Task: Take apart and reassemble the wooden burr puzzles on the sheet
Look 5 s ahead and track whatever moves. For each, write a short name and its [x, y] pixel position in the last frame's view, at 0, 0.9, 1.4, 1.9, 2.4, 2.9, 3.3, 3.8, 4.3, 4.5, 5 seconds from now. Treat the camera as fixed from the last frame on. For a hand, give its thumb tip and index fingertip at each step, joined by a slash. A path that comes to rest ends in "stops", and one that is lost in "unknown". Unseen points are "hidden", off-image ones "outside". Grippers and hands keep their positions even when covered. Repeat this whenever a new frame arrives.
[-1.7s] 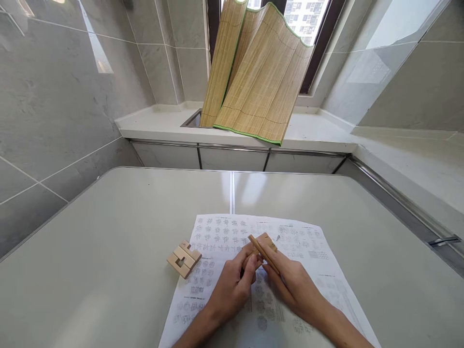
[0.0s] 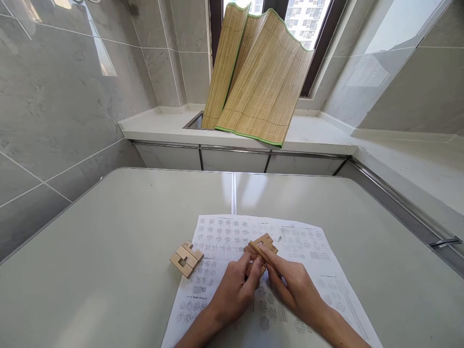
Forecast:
flat brown wooden piece with closed slot: [262, 256] [247, 241] [243, 238] [242, 235] [242, 235] [242, 234] [244, 235] [256, 244] [255, 246] [254, 243] [267, 251]
flat brown notched wooden piece: [257, 247] [246, 242] [243, 241] [242, 242] [242, 242] [241, 241] [244, 243] [257, 251] [258, 257] [255, 254] [267, 262]
flat brown notched wooden piece: [273, 250] [257, 249] [259, 254] [277, 245] [289, 252] [279, 244] [281, 242] [279, 252] [273, 252] [271, 251] [262, 247]
left hand: [263, 260]/[262, 277] [246, 244]/[245, 262] [241, 240]/[242, 258] [240, 239]/[245, 252] [240, 240]/[244, 253] [240, 239]/[243, 255] [245, 241]/[247, 254] [256, 252]/[260, 263] [256, 255]/[263, 266] [255, 252]/[260, 266] [267, 269]/[275, 281]
right hand: [271, 268]/[258, 243] [270, 262]/[266, 237] [269, 258]/[260, 246] [277, 248]/[279, 251] [285, 241]/[280, 238] [281, 241]/[279, 228] [283, 242]/[273, 234] [283, 249]/[267, 239] [280, 253]/[265, 245] [281, 254]/[267, 243] [277, 253]/[278, 256]

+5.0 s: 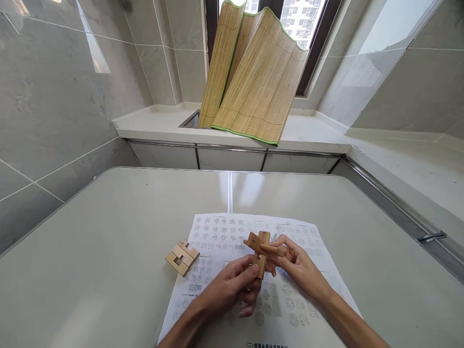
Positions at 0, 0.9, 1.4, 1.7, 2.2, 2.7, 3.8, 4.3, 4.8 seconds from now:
flat brown wooden piece with closed slot: [262, 248] [276, 226] [304, 219] stops
flat brown notched wooden piece: [262, 259] [277, 226] [303, 218] [302, 218] [304, 221] stops
flat brown notched wooden piece: [257, 245] [277, 226] [304, 219] stops
pale notched wooden bar marked 3: [187, 252] [187, 252] [187, 252] [187, 252] [188, 251] [252, 256] [267, 247] [255, 261] [254, 259]
pale notched wooden bar: [176, 263] [176, 263] [176, 263] [176, 263] [180, 268] [241, 262] [245, 260] [252, 262] [253, 264]
pale notched wooden bar marked 2: [182, 256] [182, 256] [182, 256] [182, 256] [184, 259] [246, 260] [251, 261] [257, 274] [257, 274]
left hand: [262, 265]/[270, 278] [253, 251]/[257, 270] [260, 259]/[259, 275] [263, 267]/[257, 278] [198, 258]/[179, 239] [253, 275]/[249, 239] [256, 278]/[246, 240] [264, 290]/[255, 248] [266, 299]/[257, 252]
right hand: [272, 250]/[273, 253] [287, 232]/[287, 231] [309, 222]/[307, 222] [307, 224]/[305, 222] [276, 246]/[270, 241] [272, 247]/[267, 248] [271, 257]/[267, 251] [263, 265]/[260, 261] [263, 265]/[260, 257]

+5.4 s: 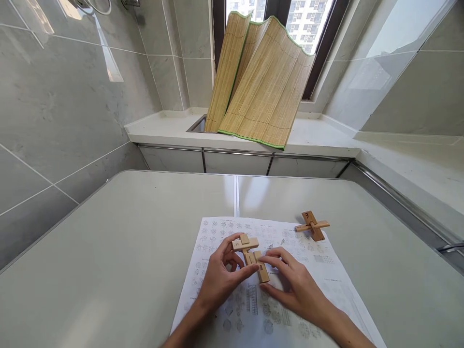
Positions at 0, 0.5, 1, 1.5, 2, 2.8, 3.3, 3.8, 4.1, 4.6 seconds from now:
pale notched wooden bar marked 3: [245, 244] [243, 244] [245, 245] [254, 254] [256, 259] [257, 267] [260, 266] [261, 269] [285, 235] [297, 232]
pale notched wooden bar: [247, 251] [245, 252] [246, 254] [256, 264] [259, 269] [263, 274] [262, 274] [265, 272] [285, 236] [297, 233]
pale notched wooden bar marked 2: [261, 268] [263, 268] [273, 256] [269, 262] [268, 264] [268, 275] [266, 270] [269, 273] [286, 237] [298, 233]
left hand: [257, 264]/[244, 236] [255, 266]/[242, 236] [258, 268]/[243, 236] [267, 281]/[253, 244] [270, 291]/[258, 249] [274, 301]/[266, 260] [275, 301]/[264, 252] [269, 298]/[263, 247] [264, 278]/[257, 247] [260, 270]/[258, 254]
right hand: [265, 281]/[259, 261] [262, 272]/[257, 255] [270, 263]/[267, 244] [273, 264]/[269, 258] [272, 272]/[267, 261] [273, 279]/[263, 269] [275, 267]/[269, 269] [276, 262]/[281, 288] [292, 237]/[294, 254] [302, 232]/[303, 241]

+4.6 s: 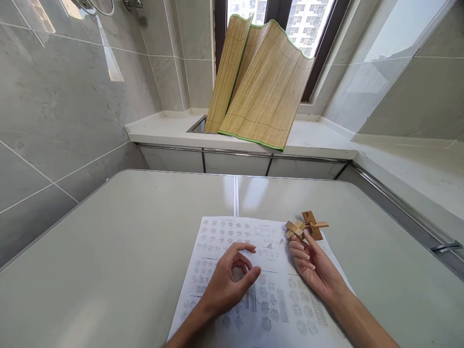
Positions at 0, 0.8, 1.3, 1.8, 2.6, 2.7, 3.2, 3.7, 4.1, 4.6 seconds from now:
flat brown wooden piece with closed slot: [314, 225] [314, 224] [331, 216] [261, 279] [261, 276] [259, 276] [259, 279] [262, 269] [264, 255] [271, 254]
flat brown notched wooden piece: [312, 225] [311, 223] [328, 215] [261, 276] [257, 269] [255, 267] [254, 275] [255, 264] [257, 250] [267, 251]
flat brown notched wooden piece: [312, 225] [312, 224] [329, 215] [258, 264] [257, 261] [255, 261] [262, 269] [268, 260] [260, 267] [217, 234]
left hand: [259, 268]/[257, 252] [249, 252]/[249, 255] [250, 254]/[250, 258] [265, 293]/[266, 252] [268, 293]/[255, 242] [267, 294]/[254, 241] [272, 313]/[258, 249] [271, 295]/[258, 249] [258, 268]/[251, 267] [218, 232]/[217, 235]
right hand: [300, 231]/[301, 241] [313, 227]/[316, 235] [317, 228]/[316, 243] [262, 293]/[277, 310] [261, 281]/[254, 279] [270, 274]/[260, 268] [270, 265]/[277, 288] [273, 263]/[276, 286] [271, 262]/[270, 281] [279, 252]/[271, 266]

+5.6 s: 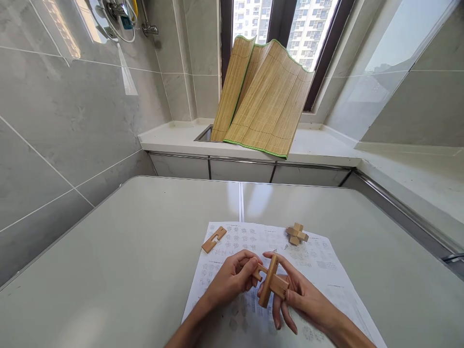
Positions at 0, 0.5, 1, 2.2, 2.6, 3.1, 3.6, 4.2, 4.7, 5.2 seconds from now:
flat brown wooden piece with closed slot: [268, 280] [278, 284] [285, 281] [270, 272] [250, 268] [236, 248] [228, 240] [232, 234] [227, 240] [227, 240]
flat brown notched wooden piece: [270, 280] [266, 275] [265, 269] [252, 264] [241, 253] [229, 240] [221, 234] [219, 237] stops
flat brown notched wooden piece: [214, 239] [214, 239] [214, 239] [214, 239] [214, 239] [220, 232] [216, 226] [209, 232] stops
pale notched wooden bar marked 3: [297, 234] [297, 234] [297, 234] [297, 234] [297, 234] [297, 234] [297, 234] [293, 236] [264, 264] [264, 271]
pale notched wooden bar: [297, 234] [297, 234] [297, 234] [297, 234] [297, 234] [297, 234] [297, 234] [293, 237] [264, 262] [265, 272]
pale notched wooden bar marked 2: [297, 234] [297, 234] [297, 234] [297, 234] [297, 234] [297, 234] [297, 234] [293, 236] [265, 265] [266, 271]
left hand: [261, 258]/[261, 268] [259, 255]/[258, 268] [253, 250]/[255, 261] [251, 271]/[251, 258] [258, 281]/[257, 254] [232, 250]/[229, 231] [228, 245]/[223, 225] [240, 251]/[240, 234] [270, 273]/[265, 250] [277, 293]/[265, 253]
right hand: [284, 289]/[264, 256] [282, 277]/[272, 267] [287, 272]/[273, 259] [270, 263]/[269, 251] [266, 272]/[258, 263] [274, 266]/[267, 261] [292, 251]/[287, 252] [299, 240]/[299, 236] [273, 273]/[272, 268] [268, 278]/[270, 283]

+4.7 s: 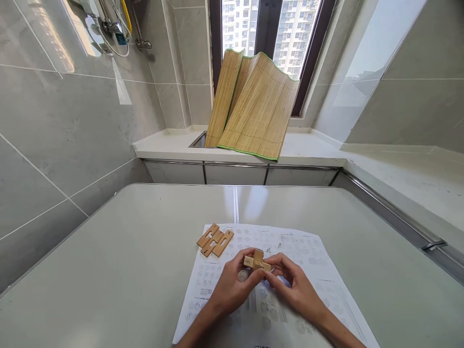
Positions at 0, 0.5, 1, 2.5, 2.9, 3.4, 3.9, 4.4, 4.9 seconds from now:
pale notched wooden bar marked 3: [257, 263] [258, 269] [256, 268] [251, 255] [263, 260] [270, 277] [271, 275] [263, 274] [255, 271]
pale notched wooden bar: [257, 261] [259, 270] [257, 269] [252, 260] [256, 264] [246, 266] [255, 275] [250, 277] [241, 273]
pale notched wooden bar marked 2: [258, 264] [259, 269] [258, 268] [258, 266] [259, 268] [259, 271] [263, 272] [257, 275] [248, 272]
left hand: [263, 271]/[259, 250] [270, 290]/[259, 252] [269, 288]/[256, 252] [259, 269]/[253, 247] [263, 277]/[258, 249] [248, 283]/[251, 248] [258, 296]/[260, 257] [260, 302]/[262, 259] [252, 291]/[251, 253]
right hand: [266, 271]/[266, 267] [262, 277]/[264, 282] [264, 272]/[261, 269] [261, 280]/[259, 254] [274, 260]/[267, 262] [273, 256]/[272, 272] [270, 258]/[265, 265] [266, 264]/[259, 262] [266, 263]/[261, 263]

